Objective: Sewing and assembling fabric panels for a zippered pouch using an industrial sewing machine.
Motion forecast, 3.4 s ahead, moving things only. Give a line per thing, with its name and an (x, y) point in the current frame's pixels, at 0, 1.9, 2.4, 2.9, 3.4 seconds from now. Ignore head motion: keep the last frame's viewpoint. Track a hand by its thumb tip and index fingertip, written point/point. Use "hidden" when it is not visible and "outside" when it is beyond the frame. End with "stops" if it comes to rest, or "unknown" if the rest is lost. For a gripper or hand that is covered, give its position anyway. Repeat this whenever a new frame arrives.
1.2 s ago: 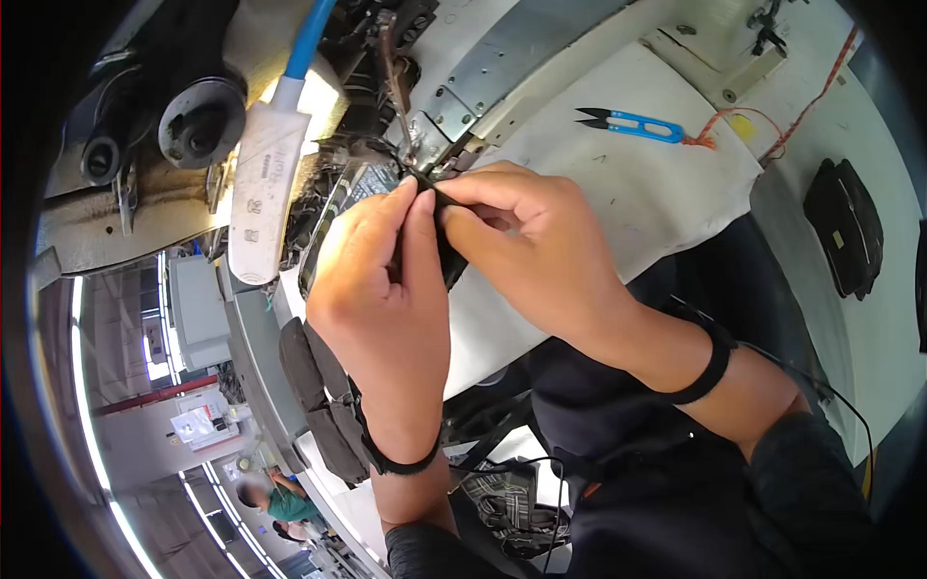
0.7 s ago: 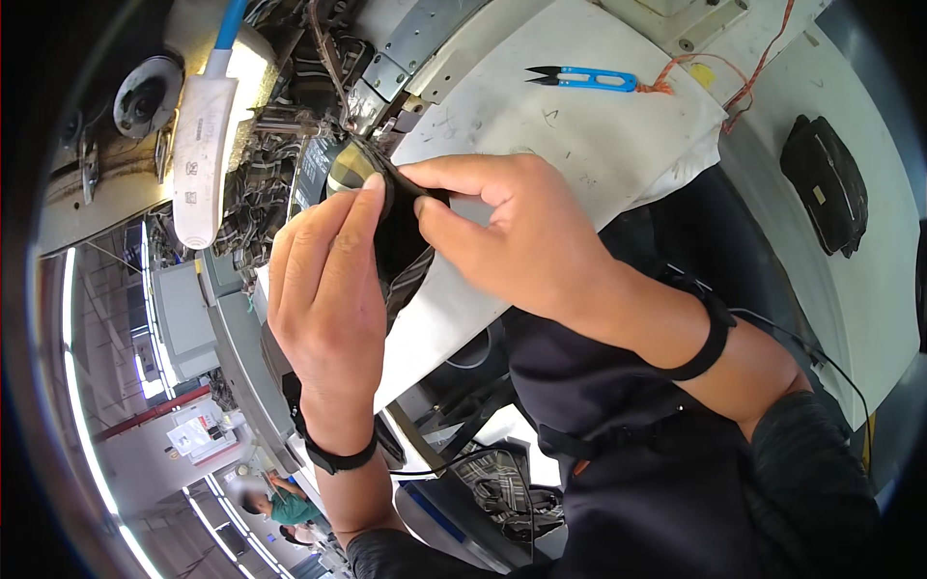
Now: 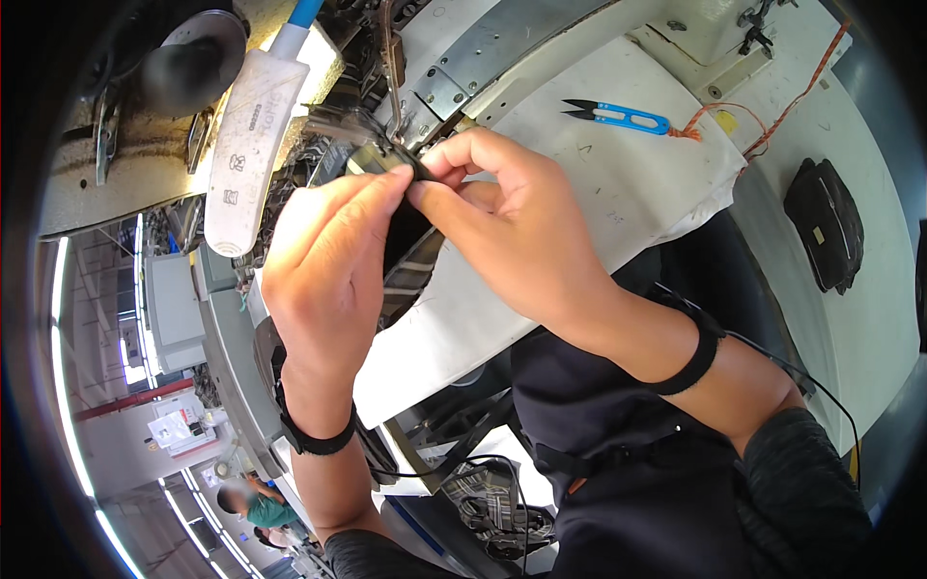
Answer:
plaid pouch with white label: (398, 246) (443, 305) (424, 278) (407, 282) (413, 283)
left hand: (388, 203)/(394, 178) (396, 200)/(394, 176) (388, 259)/(378, 212) (368, 299)/(357, 263) (364, 315)/(365, 282)
right hand: (423, 193)/(429, 192) (422, 182)/(463, 224) (416, 209)/(438, 241) (450, 227)/(451, 200) (458, 244)/(463, 260)

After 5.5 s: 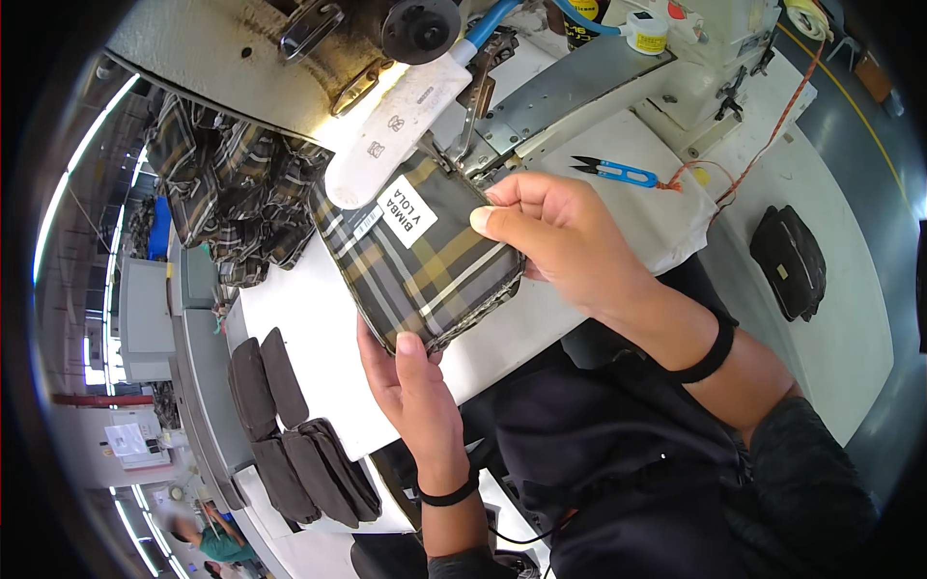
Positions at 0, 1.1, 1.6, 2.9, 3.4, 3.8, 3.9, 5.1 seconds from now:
plaid pouch with white label: (417, 249) (430, 234) (413, 298) (322, 351) (360, 342) (357, 329) (294, 277) (168, 187)
blue thread snips: (617, 172) (608, 174) (491, 253) (610, 205) (613, 210) (602, 215) stops
left hand: (393, 334)/(370, 299) (401, 303)/(410, 313) (407, 366)/(411, 381) (337, 442)/(343, 403) (364, 431)/(352, 397) (356, 403)/(341, 377) (302, 367)/(285, 338) (189, 213)/(152, 201)
right hand: (479, 217)/(477, 226) (614, 175)/(604, 165) (468, 272)/(487, 268) (591, 214)/(600, 198) (590, 219)/(600, 200) (587, 224)/(597, 206) (585, 224)/(596, 206) (589, 218)/(598, 197)

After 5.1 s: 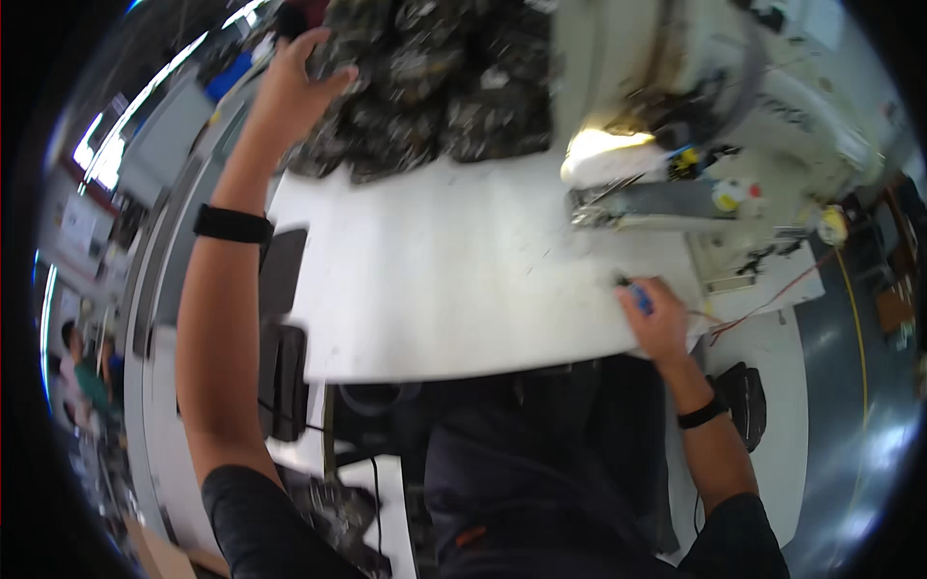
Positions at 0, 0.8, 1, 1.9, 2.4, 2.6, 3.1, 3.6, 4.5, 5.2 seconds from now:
blue thread snips: (637, 295) (686, 244) (683, 243) (658, 254) stops
plaid zippered gusset loop: hidden (344, 490) (340, 494) (439, 456) (519, 383) (509, 389) (533, 353) (485, 327) (496, 303) (496, 303)
left hand: (348, 71)/(321, 33) (359, 515)/(336, 502) (365, 517)/(348, 509) (415, 433)/(425, 438) (470, 347)/(499, 357) (476, 366)/(510, 375) (517, 420)/(539, 411) (475, 378)/(494, 365) (394, 327)/(376, 284) (402, 320)/(382, 326)
right hand: (624, 292)/(638, 282) (671, 253)/(671, 239) (672, 254)/(670, 240) (559, 407)/(548, 389) (529, 434)/(509, 436) (517, 431)/(497, 434) (548, 373)/(521, 369) (507, 419)/(509, 401) (621, 361)/(619, 325) (710, 437)/(733, 413)

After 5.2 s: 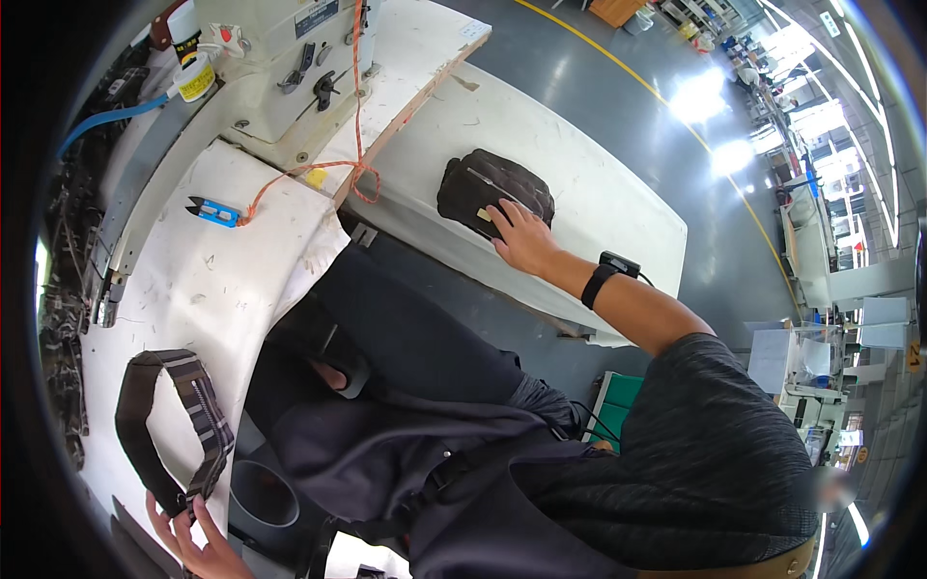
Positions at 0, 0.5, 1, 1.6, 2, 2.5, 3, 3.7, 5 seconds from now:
plaid zippered gusset loop: (174, 431) (174, 431) (174, 431) (174, 431) (174, 431) (174, 431) (145, 400) (154, 404) (162, 381)
plaid fabric panel with dark lining: (498, 191) (496, 193) (537, 179) outside (242, 574) (154, 501) (178, 464) (180, 475) (186, 467)
left hand: (184, 501)/(189, 517) (189, 523)/(166, 511) (203, 554)/(176, 536) (360, 539)/(342, 536) (263, 528)/(245, 521) (150, 479)/(142, 466) (142, 432)/(143, 421) (153, 437)/(147, 444) (154, 436)/(154, 428)
right hand: (493, 245)/(489, 206) (495, 232)/(487, 204) (548, 164)/(534, 159) (394, 534)/(382, 523) (271, 518)/(263, 506) (155, 445)/(155, 435) (149, 406)/(151, 391) (160, 414)/(159, 398) (168, 386)/(173, 370)

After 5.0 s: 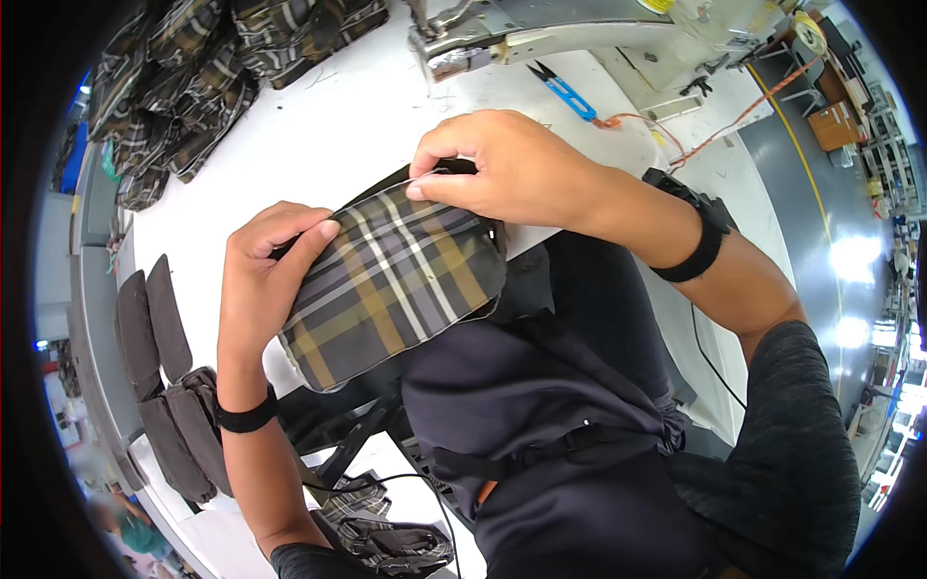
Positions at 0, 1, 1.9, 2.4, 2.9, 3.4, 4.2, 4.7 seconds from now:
plaid zippered gusset loop: (384, 185) (396, 189) (417, 225) (516, 301) (496, 329) (476, 352) (448, 265) (449, 240)
plaid fabric panel with dark lining: (391, 287) (398, 282) (421, 312) (422, 297) (411, 293) (429, 276) (393, 150) (380, 138)
left hand: (329, 229)/(332, 222) (329, 234)/(329, 222) (334, 282)/(340, 250) (333, 255)/(338, 228) (343, 232)/(347, 216) (401, 196)/(405, 184) (404, 36)/outside (381, 32)/outside
right hand: (421, 194)/(431, 184) (443, 191)/(454, 181) (498, 241)/(485, 217) (470, 212)/(484, 201) (419, 218)/(414, 197) (445, 204)/(448, 216) (444, 75)/(444, 115) (439, 73)/(439, 111)

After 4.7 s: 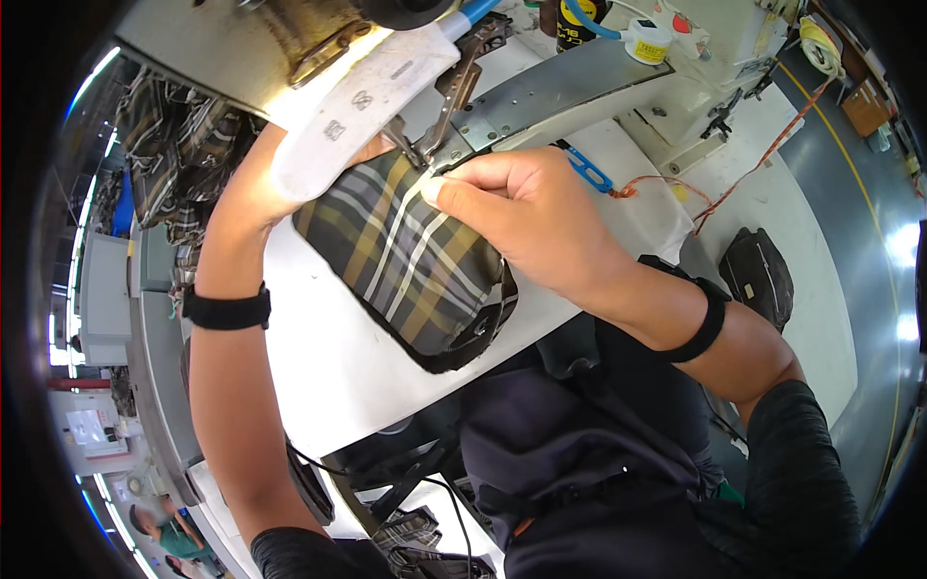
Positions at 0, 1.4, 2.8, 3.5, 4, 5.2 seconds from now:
plaid zippered gusset loop: (463, 347) (468, 283) (451, 294) (448, 286) (465, 286) (437, 291)
plaid fabric panel with dark lining: (401, 253) (416, 211) (405, 182) (407, 166) (393, 165) (405, 194)
left hand: (386, 145)/(388, 103) (439, 258)/(447, 231) (388, 207)/(394, 181) (389, 205)/(413, 175) (420, 192)/(417, 180) (402, 255)/(398, 228)
right hand: (441, 191)/(451, 221) (481, 265)/(444, 230) (431, 231)/(425, 214) (442, 211)/(431, 202) (444, 209)/(439, 205) (479, 272)/(459, 248)

